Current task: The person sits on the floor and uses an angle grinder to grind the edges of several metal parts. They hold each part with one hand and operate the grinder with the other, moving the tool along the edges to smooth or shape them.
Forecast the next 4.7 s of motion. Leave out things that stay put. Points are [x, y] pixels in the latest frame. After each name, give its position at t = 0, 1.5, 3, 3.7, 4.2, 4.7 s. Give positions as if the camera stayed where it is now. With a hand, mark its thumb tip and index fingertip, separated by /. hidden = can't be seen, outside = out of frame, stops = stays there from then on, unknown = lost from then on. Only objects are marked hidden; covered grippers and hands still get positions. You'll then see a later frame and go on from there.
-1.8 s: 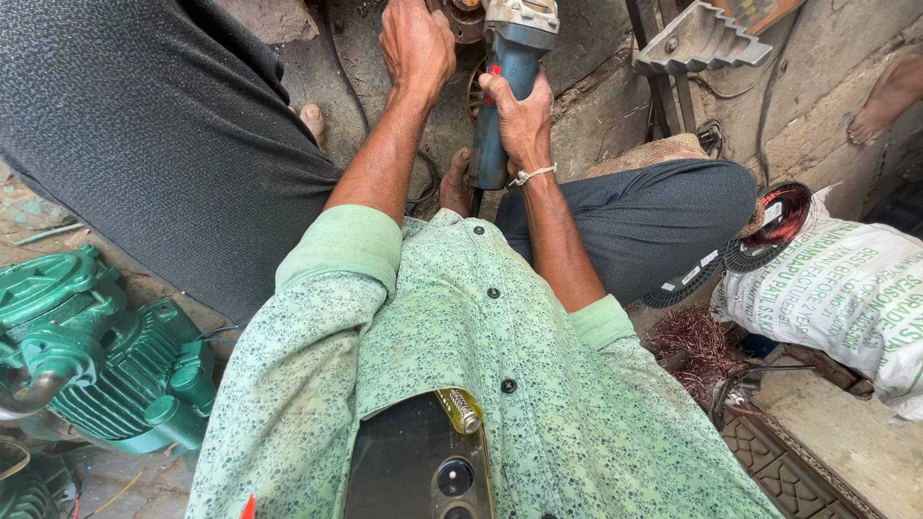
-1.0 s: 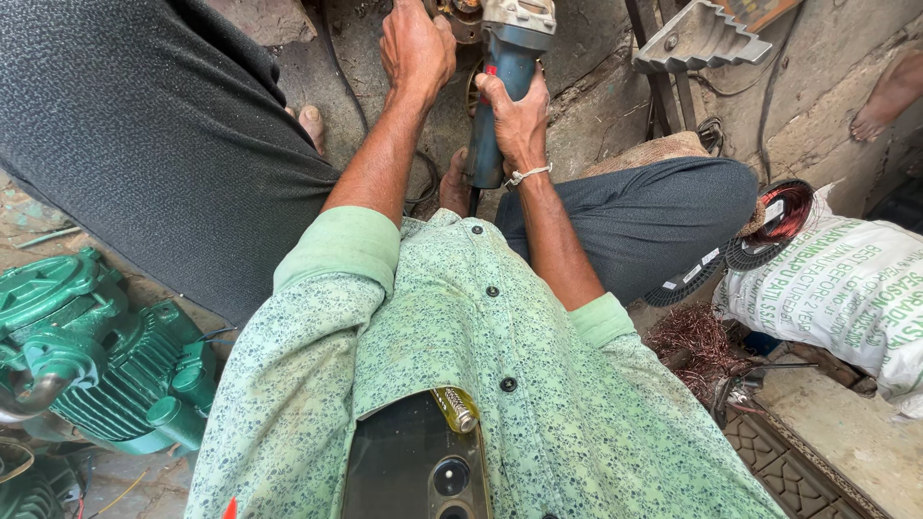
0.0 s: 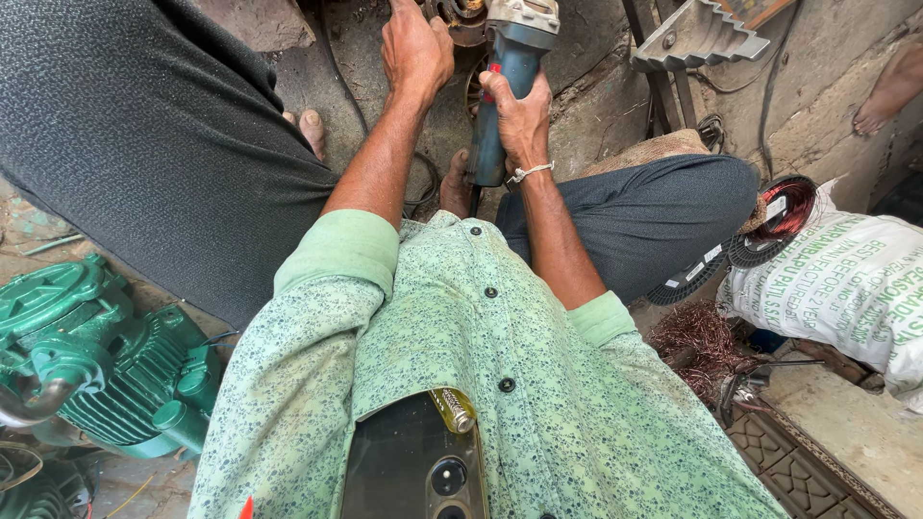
blue and silver angle grinder: [513, 69] [494, 71] [505, 70] [509, 69] [514, 70] [529, 74]
round slotted metal housing: [463, 16] [444, 14] [449, 13] [453, 12] [459, 11] [468, 2]
left hand: [440, 6]/outside [437, 6]/outside [434, 3]/outside outside outside outside
right hand: [483, 74]/[503, 59] [464, 82]/[486, 60] [477, 85]/[494, 64] [482, 87]/[500, 64] [486, 83]/[506, 58] [504, 83]/[519, 71]

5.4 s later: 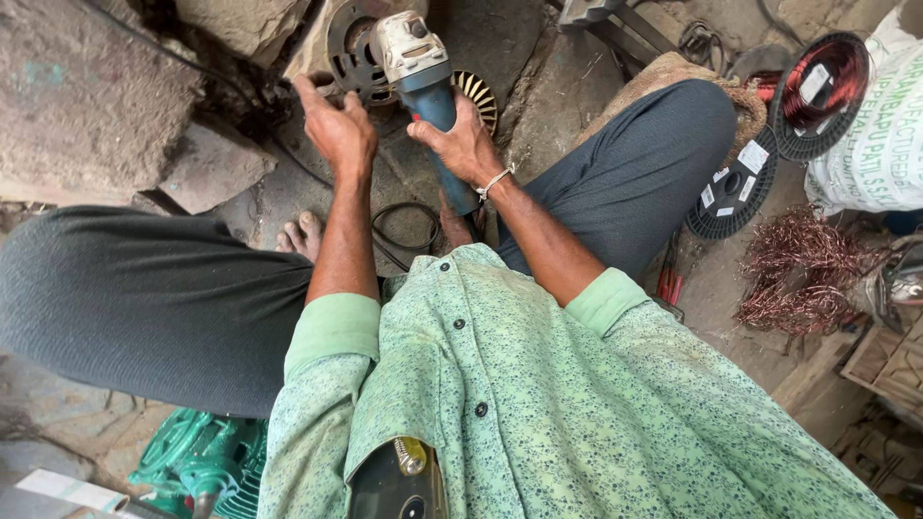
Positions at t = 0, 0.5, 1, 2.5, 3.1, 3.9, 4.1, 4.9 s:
blue and silver angle grinder: [431, 104] [410, 103] [417, 102] [421, 99] [421, 97] [433, 93] stops
round slotted metal housing: [359, 52] [336, 52] [349, 60] [354, 61] [350, 59] [359, 61] stops
left hand: [345, 86]/[314, 56] [340, 91]/[308, 70] [341, 83]/[298, 66] [339, 67]/[310, 40] [339, 65]/[313, 39] [340, 66]/[305, 44] [342, 67]/[314, 44] [340, 59]/[316, 44]
right hand: [409, 128]/[426, 100] [381, 117]/[420, 93] [393, 127]/[418, 110] [398, 123]/[419, 87] [397, 121]/[422, 83] [408, 117]/[430, 87] stops

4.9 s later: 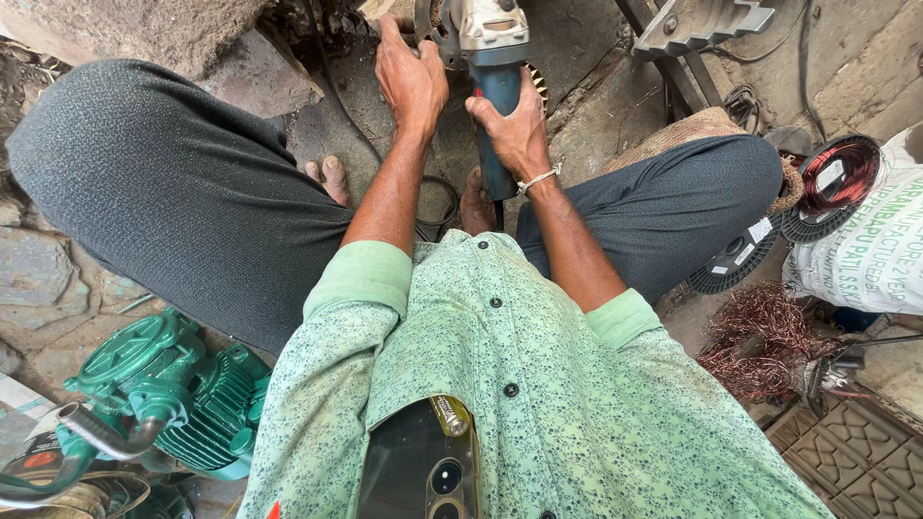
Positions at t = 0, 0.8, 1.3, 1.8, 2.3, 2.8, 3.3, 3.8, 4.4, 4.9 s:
blue and silver angle grinder: [498, 85] [516, 80] [508, 83] [514, 81] [509, 80] [504, 81] [501, 83] [498, 82] [513, 84] [511, 84]
left hand: [425, 19]/outside [423, 2]/outside [422, 25]/outside [426, 25]/outside [428, 22]/outside [427, 23]/outside [427, 23]/outside [420, 7]/outside [423, 33]/[388, 9] [422, 16]/outside
right hand: [466, 100]/[494, 72] [485, 93]/[510, 69] [479, 99]/[502, 77] [484, 96]/[507, 74] [477, 94]/[504, 66] [474, 95]/[505, 66] [469, 98]/[501, 68] [469, 99]/[496, 71] [484, 101]/[510, 77] [479, 96]/[508, 72]

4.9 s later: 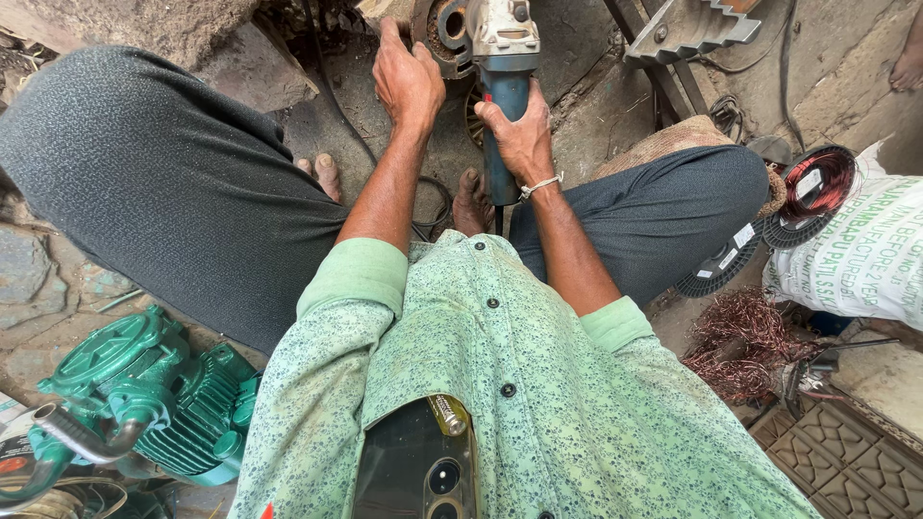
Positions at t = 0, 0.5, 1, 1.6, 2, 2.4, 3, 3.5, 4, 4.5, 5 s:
left hand: [419, 19]/outside [421, 22]/outside [421, 23]/outside [418, 30]/[397, 4] [413, 27]/outside [416, 23]/outside [415, 24]/outside [414, 29]/[394, 1] [415, 25]/[397, 5] [420, 41]/[392, 17] [421, 43]/[387, 16]

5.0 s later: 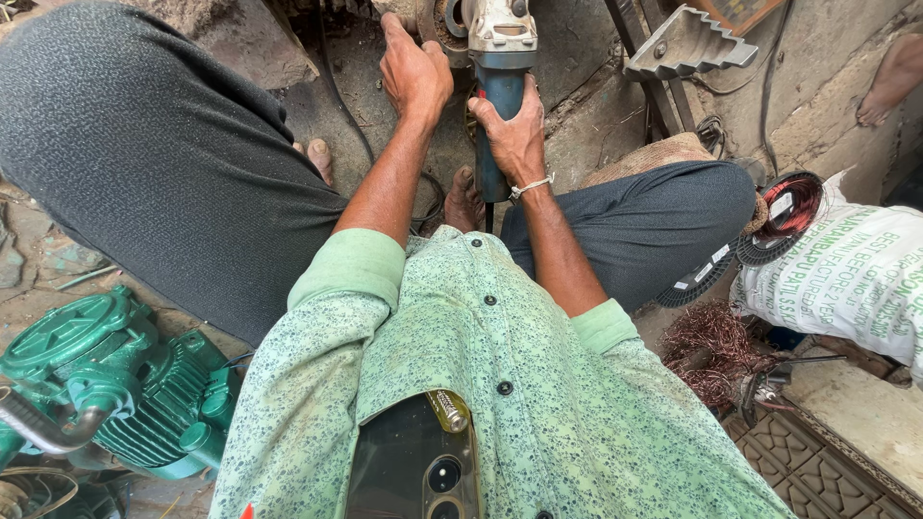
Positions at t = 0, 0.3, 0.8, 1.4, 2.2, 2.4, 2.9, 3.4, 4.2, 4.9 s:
blue and silver angle grinder: [502, 88] [507, 89] [512, 93] [510, 92] [505, 88] [497, 93] [493, 95] [517, 95] [490, 95] [526, 78]
round slotted metal housing: [450, 23] [453, 24] [456, 21] [455, 23] [454, 22] [448, 21] [448, 20] [456, 29] [446, 23] [439, 1]
left hand: [427, 32]/[395, 1] [427, 30]/[401, 0] [426, 22]/[401, 0] [427, 28]/[404, 4] [417, 11]/[405, 3] [418, 8]/[409, 2] [418, 6]/[406, 1] [434, 42]/[402, 16] [427, 23]/[414, 3] outside
right hand: [471, 100]/[503, 74] [475, 102]/[506, 78] [482, 105]/[511, 83] [479, 104]/[509, 80] [472, 99]/[515, 71] [468, 109]/[500, 81] [467, 111]/[496, 84] [487, 105]/[516, 83] [460, 106]/[495, 76] [500, 81]/[518, 65]

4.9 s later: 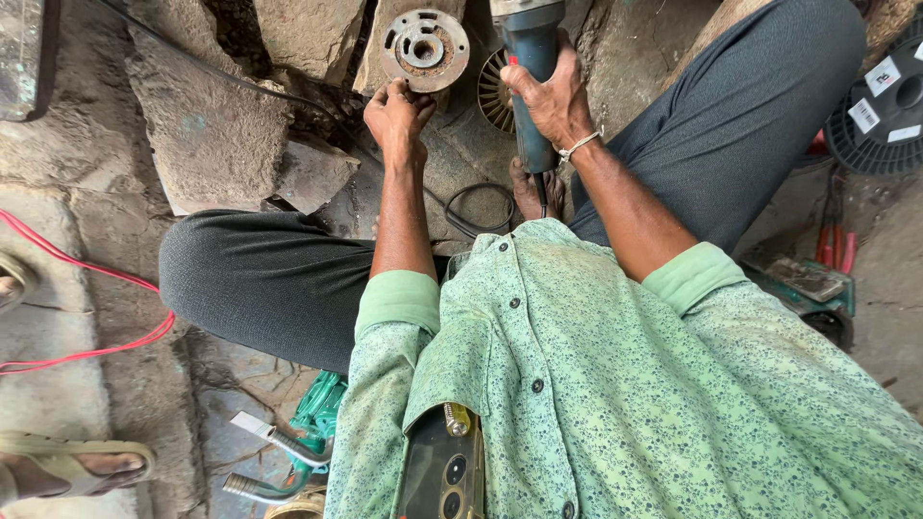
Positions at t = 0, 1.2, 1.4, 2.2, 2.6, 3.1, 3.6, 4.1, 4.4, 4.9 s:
blue and silver angle grinder: [532, 50] [490, 83] [490, 84] [493, 91] [490, 91] [473, 90] [469, 88] [469, 87] [483, 75] [490, 88]
round slotted metal housing: [425, 50] [411, 56] [413, 57] [414, 61] [414, 60] [406, 60] [404, 61] [404, 61] [413, 55] [413, 53]
left hand: [397, 63]/[405, 65] [409, 84]/[391, 79] [412, 88]/[393, 81] [416, 95]/[398, 86] [416, 95]/[398, 84] [419, 99]/[399, 80] [421, 99]/[401, 77] [421, 101]/[397, 78] [420, 96]/[401, 77] [418, 94]/[399, 74]
right hand: [504, 73]/[523, 44] [471, 113]/[485, 88] [471, 115]/[487, 89] [475, 121]/[491, 90] [473, 120]/[490, 89] [457, 119]/[477, 69] [452, 118]/[476, 61] [450, 116]/[468, 67] [461, 107]/[478, 66] [470, 117]/[487, 74]

